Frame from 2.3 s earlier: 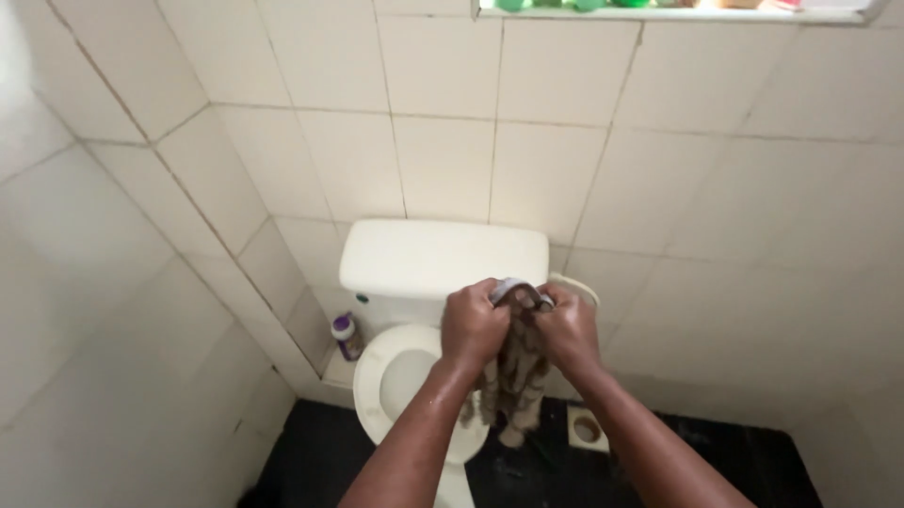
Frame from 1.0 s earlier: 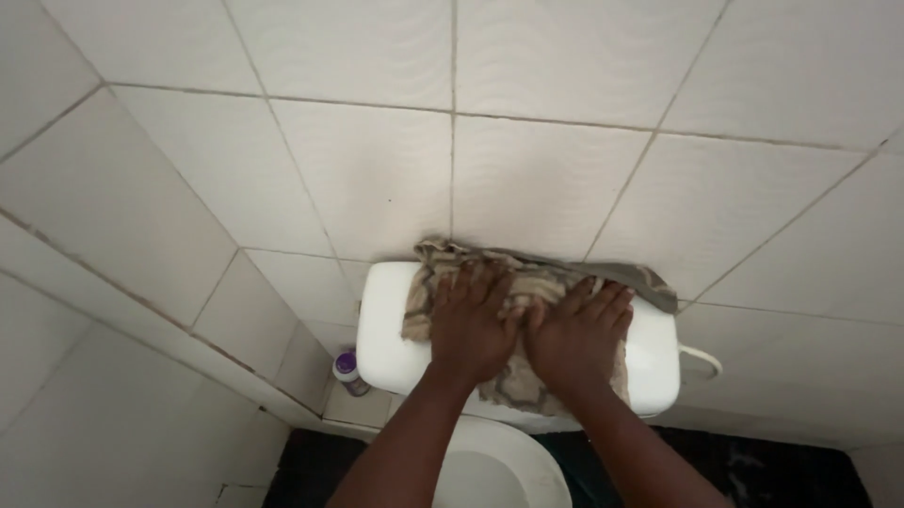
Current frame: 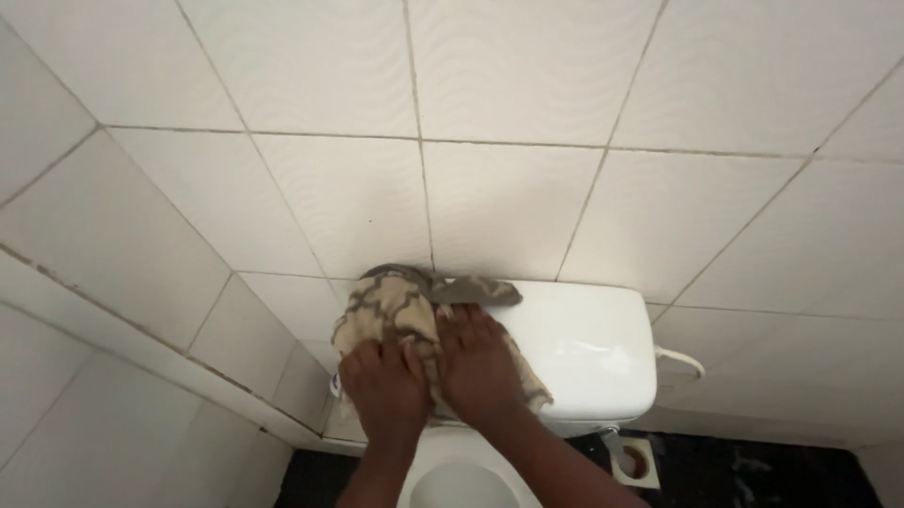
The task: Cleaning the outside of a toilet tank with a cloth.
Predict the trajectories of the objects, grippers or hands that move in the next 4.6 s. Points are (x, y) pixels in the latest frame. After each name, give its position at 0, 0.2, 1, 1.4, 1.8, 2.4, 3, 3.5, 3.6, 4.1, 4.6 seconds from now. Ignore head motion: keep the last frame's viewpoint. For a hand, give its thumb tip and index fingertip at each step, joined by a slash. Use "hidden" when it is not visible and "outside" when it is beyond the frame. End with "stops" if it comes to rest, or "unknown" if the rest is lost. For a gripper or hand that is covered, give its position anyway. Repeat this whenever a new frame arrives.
grey and beige patterned cloth: (421, 332) (425, 340) (522, 313) (586, 315) (538, 324) (525, 361) (575, 314) (530, 331) (529, 337) (448, 361) (407, 348)
left hand: (411, 349)/(393, 329) (443, 367)/(431, 361) (500, 317)/(477, 274) (496, 351)/(434, 283) (467, 406)/(475, 294) (460, 382)/(489, 309) (444, 399)/(477, 309) (445, 406)/(475, 319) (441, 406)/(473, 317) (407, 364)/(424, 330) (370, 341)/(369, 325)
right hand: (438, 350)/(445, 315) (459, 371)/(457, 339) (522, 298)/(572, 272) (557, 282)/(592, 267) (497, 323)/(518, 282) (474, 356)/(513, 332) (530, 287)/(571, 273) (493, 335)/(516, 304) (494, 322)/(519, 296) (420, 374)/(435, 340) (375, 375)/(372, 333)

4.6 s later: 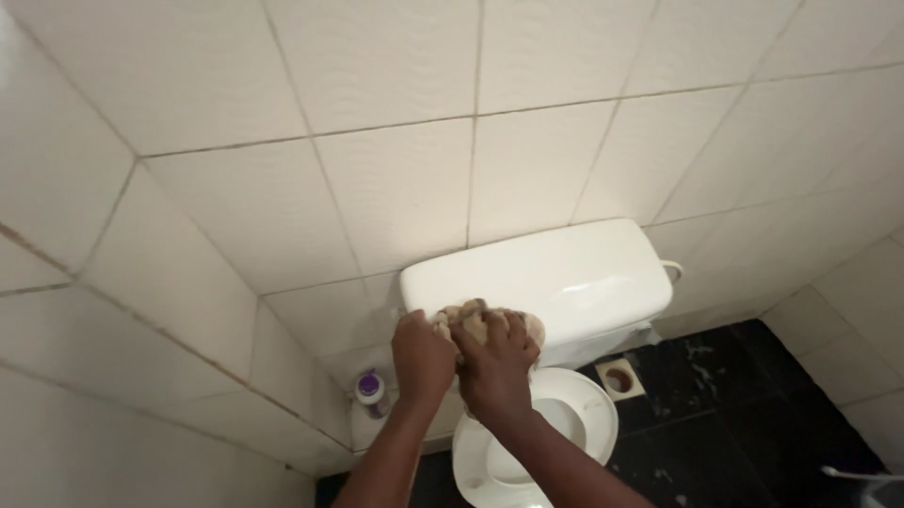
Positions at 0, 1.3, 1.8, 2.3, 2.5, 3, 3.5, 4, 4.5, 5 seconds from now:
grey and beige patterned cloth: (483, 330) (627, 304) (592, 339) (599, 284) (545, 288) (506, 359) (606, 422) (647, 445) (626, 433) (642, 460)
left hand: (441, 336)/(433, 323) (548, 336)/(548, 319) (552, 347)/(556, 336) (525, 307)/(523, 300) (501, 303)/(494, 296) (504, 352)/(481, 343) (596, 373)/(567, 346) (539, 458)/(527, 411) (535, 405)/(591, 387) (592, 430)/(506, 381)
right hand: (465, 362)/(454, 324) (611, 295)/(651, 291) (582, 325)/(599, 321) (565, 273)/(596, 252) (528, 277)/(544, 253) (507, 364)/(512, 323) (648, 419)/(625, 378) (752, 336)/(711, 346) (765, 327)/(725, 331) (756, 435)/(735, 374)

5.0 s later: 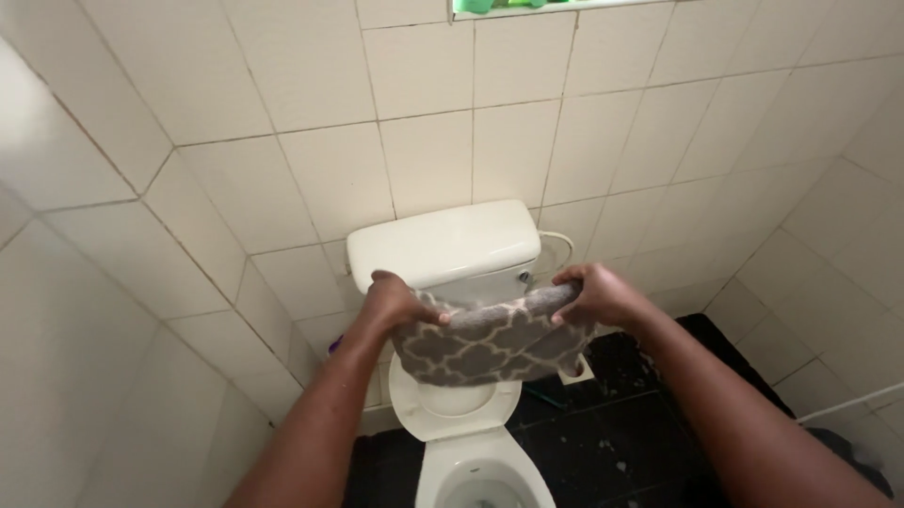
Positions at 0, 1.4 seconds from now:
grey and beige patterned cloth: (489, 339) (481, 296)
left hand: (450, 314)/(404, 294) (460, 257)/(471, 252)
right hand: (556, 315)/(555, 285) (519, 289)/(538, 280)

